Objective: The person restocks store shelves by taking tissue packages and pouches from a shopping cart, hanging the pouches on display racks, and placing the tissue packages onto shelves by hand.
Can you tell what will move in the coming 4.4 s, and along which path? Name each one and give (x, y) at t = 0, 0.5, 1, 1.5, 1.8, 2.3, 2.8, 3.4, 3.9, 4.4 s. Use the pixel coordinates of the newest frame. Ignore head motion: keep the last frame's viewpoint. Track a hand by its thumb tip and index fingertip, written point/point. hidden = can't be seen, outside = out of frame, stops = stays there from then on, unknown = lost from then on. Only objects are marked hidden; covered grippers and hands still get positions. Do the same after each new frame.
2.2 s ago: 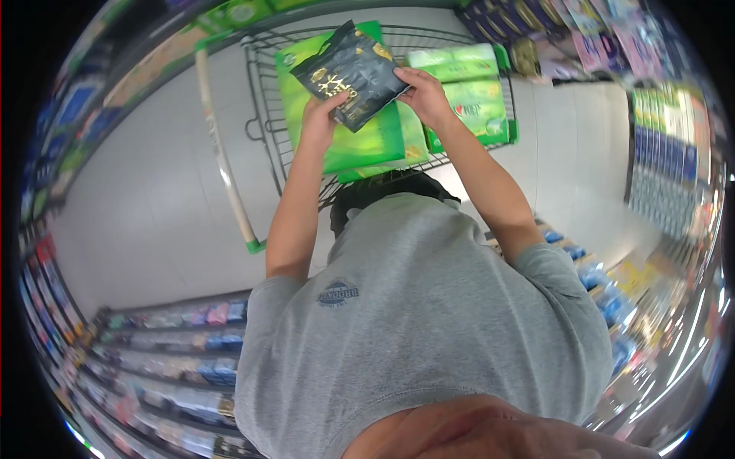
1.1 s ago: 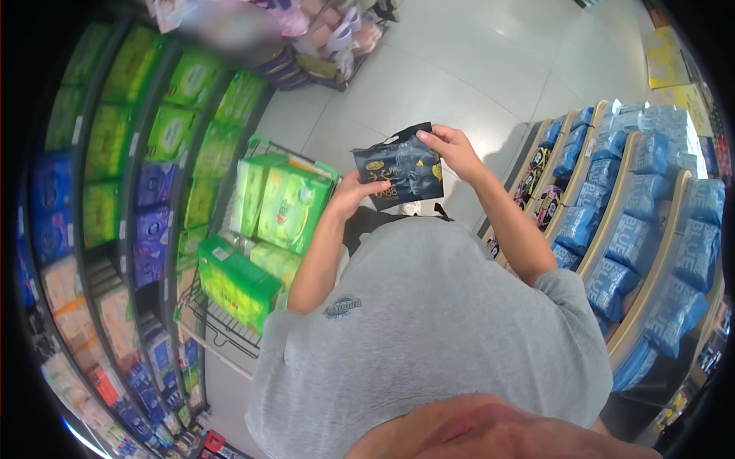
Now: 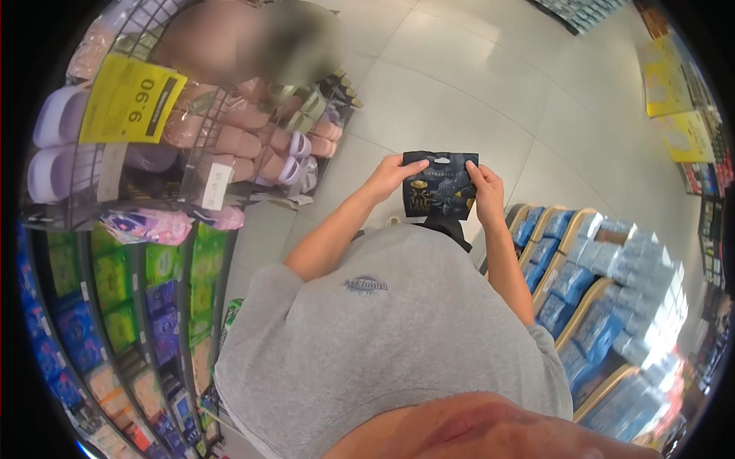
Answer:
black pouch with gold lettering: (440, 186) (486, 46) (469, 13) outside outside outside outside outside outside outside
left hand: (425, 164)/(430, 163) (465, 26)/(467, 31) outside/(451, 1) outside outside outside outside outside outside (359, 40)/(359, 44)
right hand: (471, 163)/(473, 183) (496, 34)/(492, 36) outside outside outside outside outside outside outside outside

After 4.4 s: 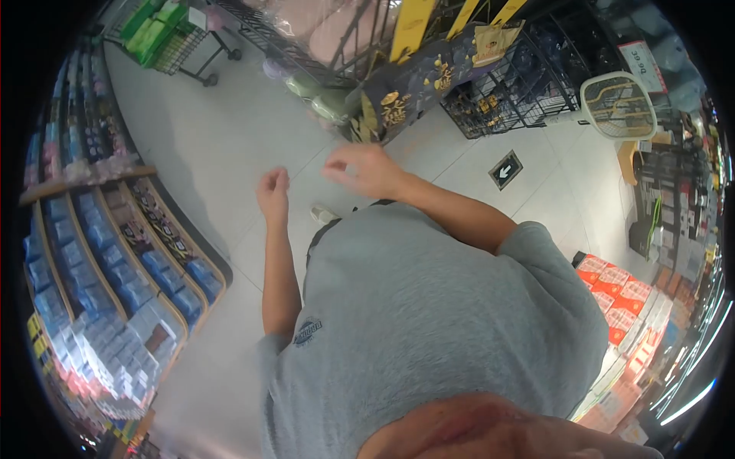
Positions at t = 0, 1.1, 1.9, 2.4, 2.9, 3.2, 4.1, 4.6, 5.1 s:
left hand: (283, 173)/(284, 172) (170, 236)/(175, 236) (132, 195)/(134, 200) (97, 109)/(99, 110) (108, 61)/(108, 56) (117, 43)/(121, 34) (121, 18)/(126, 10) (118, 13)/(124, 4) unknown
right hand: (332, 170)/(333, 165) (222, 130)/(229, 129) (193, 91)/(195, 94) (160, 49)/(168, 50) (162, 45)/(168, 44) (154, 38)/(159, 38) (155, 8)/(157, 10) outside outside

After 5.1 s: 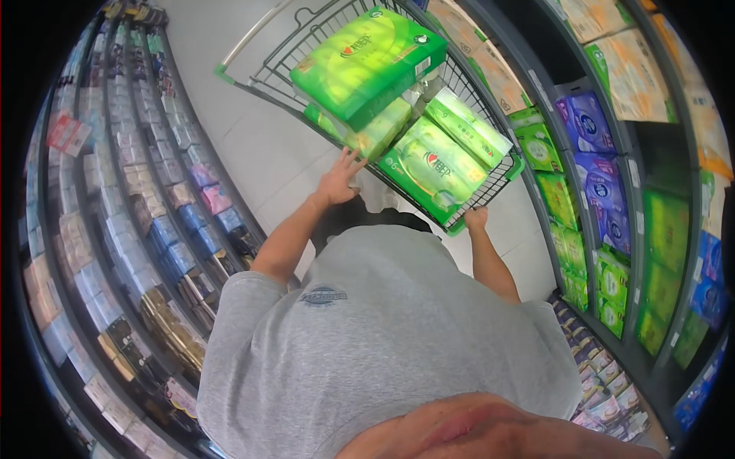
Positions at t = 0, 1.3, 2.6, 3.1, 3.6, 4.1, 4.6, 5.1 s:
large green 10-pack of tissues: (367, 63) (325, 25) (498, 339) (521, 359) (592, 358) (640, 341) (650, 309) (650, 299)
left hand: (357, 192)/(367, 163) (290, 48)/(301, 54) (498, 311)/(512, 293) (548, 336)/(545, 323) (612, 329)/(614, 316) (641, 327)/(652, 314) (649, 290)/(653, 279) (649, 279)/(652, 272)
right hand: (468, 212)/(475, 210) (388, 4)/(406, 8) (490, 383)/(490, 364) (500, 391)/(500, 378) (575, 391)/(575, 383) (624, 366)/(629, 363) (644, 338)/(649, 336) (645, 329)/(649, 327)

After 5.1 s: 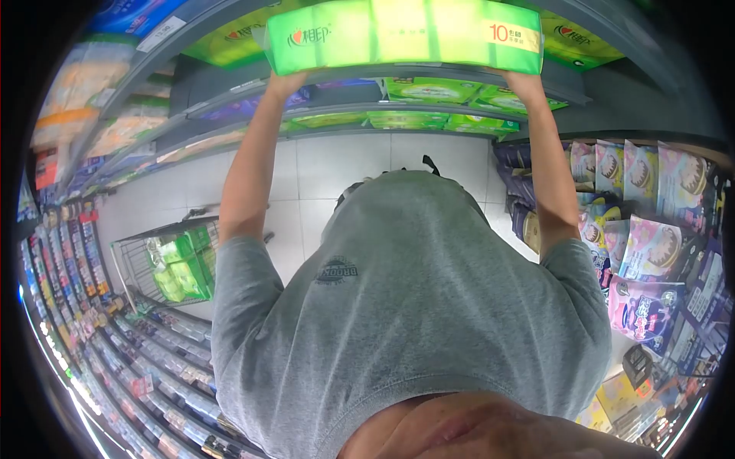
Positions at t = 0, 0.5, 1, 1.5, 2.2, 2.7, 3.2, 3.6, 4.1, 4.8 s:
left hand: (321, 63)/(314, 52) (331, 48)/(328, 35) (326, 46)/(279, 25) (335, 11)/outside (339, 137)/(327, 124) (328, 333)/(330, 336) (301, 340)/(303, 338) (326, 356)/(328, 354) (208, 334)/(210, 331) (179, 287)/(177, 281)
right hand: (484, 61)/(494, 43) (479, 44)/(485, 30) (486, 39)/(523, 27) (483, 20)/(512, 5) (464, 138)/(470, 120) (424, 247)/(432, 249) (275, 270)/(277, 266) (291, 260)/(295, 254) (195, 279)/(199, 274) (190, 281)/(199, 275)

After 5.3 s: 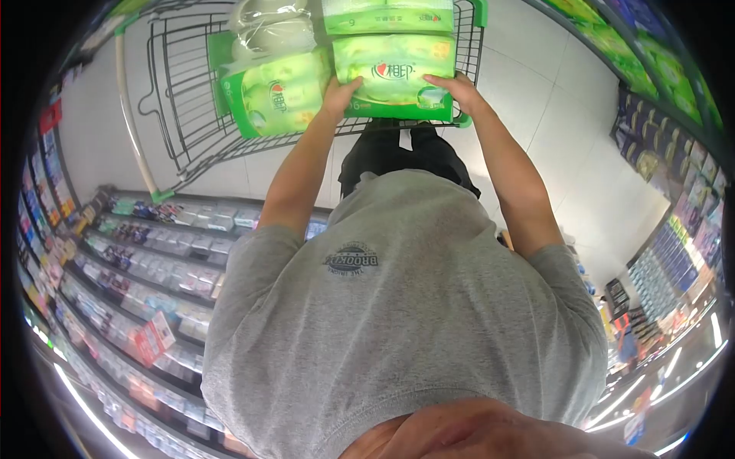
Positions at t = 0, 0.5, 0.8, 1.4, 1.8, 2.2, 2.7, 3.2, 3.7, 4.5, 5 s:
green 6-pack of tissues: (394, 76) (409, 67) (467, 87) (607, 206) (640, 201) (700, 205) hidden hidden hidden hidden hidden
left hand: (361, 77)/(354, 72) (338, 69)/(336, 59) (410, 79)/(397, 49) (593, 196)/(590, 178) (647, 193)/(641, 177) (702, 190)/(698, 180) unknown
right hand: (427, 77)/(430, 72) (469, 75)/(460, 74) (538, 115)/(513, 102) (626, 240)/(617, 222) (645, 232)/(640, 218) (700, 237)/(701, 232) unknown

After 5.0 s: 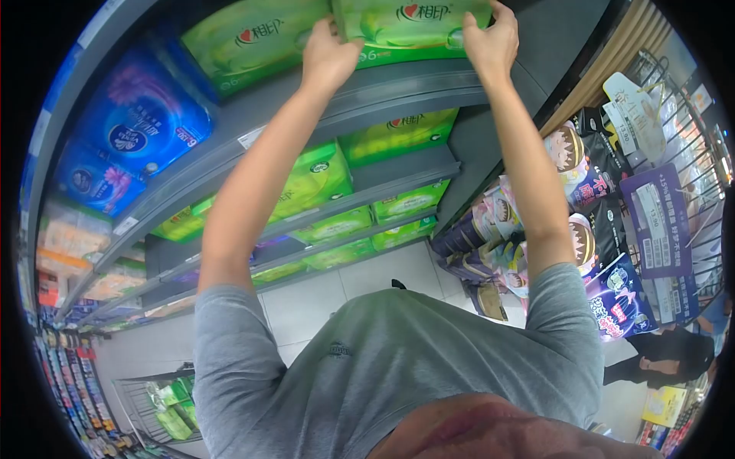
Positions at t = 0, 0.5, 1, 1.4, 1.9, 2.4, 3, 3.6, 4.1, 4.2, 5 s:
green 6-pack of tissues: (416, 25) (390, 24) (390, 24) (390, 24) hidden hidden hidden hidden hidden hidden hidden
green 6-pack of tissues: (173, 422) (173, 422) (173, 422) (173, 422) (173, 422) (173, 422) (173, 422) (172, 423) (170, 424) (166, 426) (221, 429)
left hand: (358, 39)/(336, 19) (336, 296)/(331, 290) (348, 429)/(351, 429) (303, 431)/(303, 430) (347, 458)/(352, 457) outside (219, 456)/(221, 455) (164, 427)/(161, 427) (160, 428)/(162, 427) (155, 431)/(157, 429) (196, 428)/(198, 416)
right hand: (464, 17)/(490, 5) (353, 253)/(360, 258) (409, 275)/(414, 275) (284, 349)/(287, 347) (283, 364)/(288, 361) (215, 383)/(218, 380) (186, 415)/(190, 414) (173, 428)/(179, 421) (163, 427)/(170, 420) (159, 427)/(167, 420) (228, 442)/(230, 436)

